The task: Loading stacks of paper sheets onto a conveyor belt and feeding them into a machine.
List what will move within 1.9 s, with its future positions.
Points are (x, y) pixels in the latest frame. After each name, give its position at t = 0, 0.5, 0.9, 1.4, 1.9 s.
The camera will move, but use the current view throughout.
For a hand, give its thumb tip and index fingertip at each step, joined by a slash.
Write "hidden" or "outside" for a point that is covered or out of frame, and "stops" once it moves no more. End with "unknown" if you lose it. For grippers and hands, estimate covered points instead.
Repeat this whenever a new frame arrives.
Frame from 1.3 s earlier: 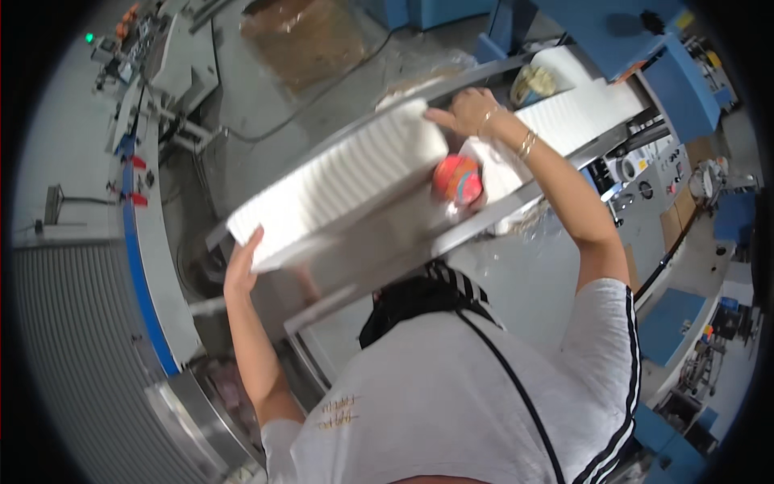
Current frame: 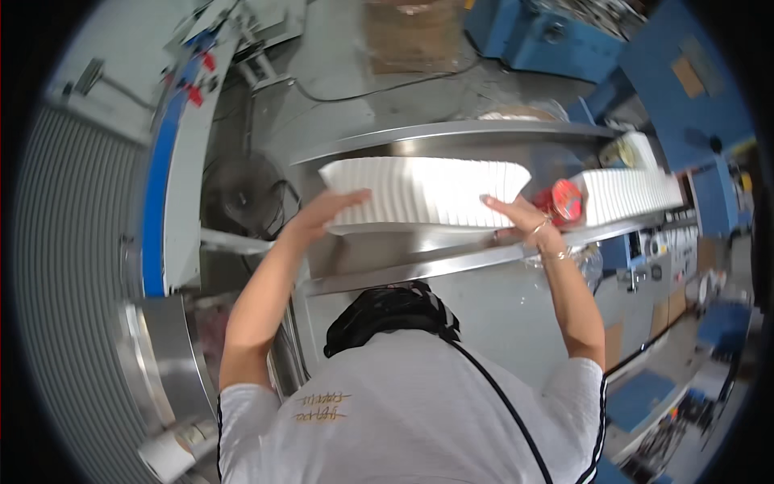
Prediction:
long stack of white paper sheets: (424, 194) (397, 164) (188, 282) (177, 376) (179, 379)
left hand: (362, 192)/(358, 188) (326, 204)/(334, 190) (176, 336)/(171, 319) (179, 414)/(189, 413) (190, 400)/(195, 398)
right hand: (489, 198)/(490, 190) (472, 166)/(475, 143) (215, 236)/(215, 205) (173, 343)/(170, 332) (153, 323)/(161, 313)

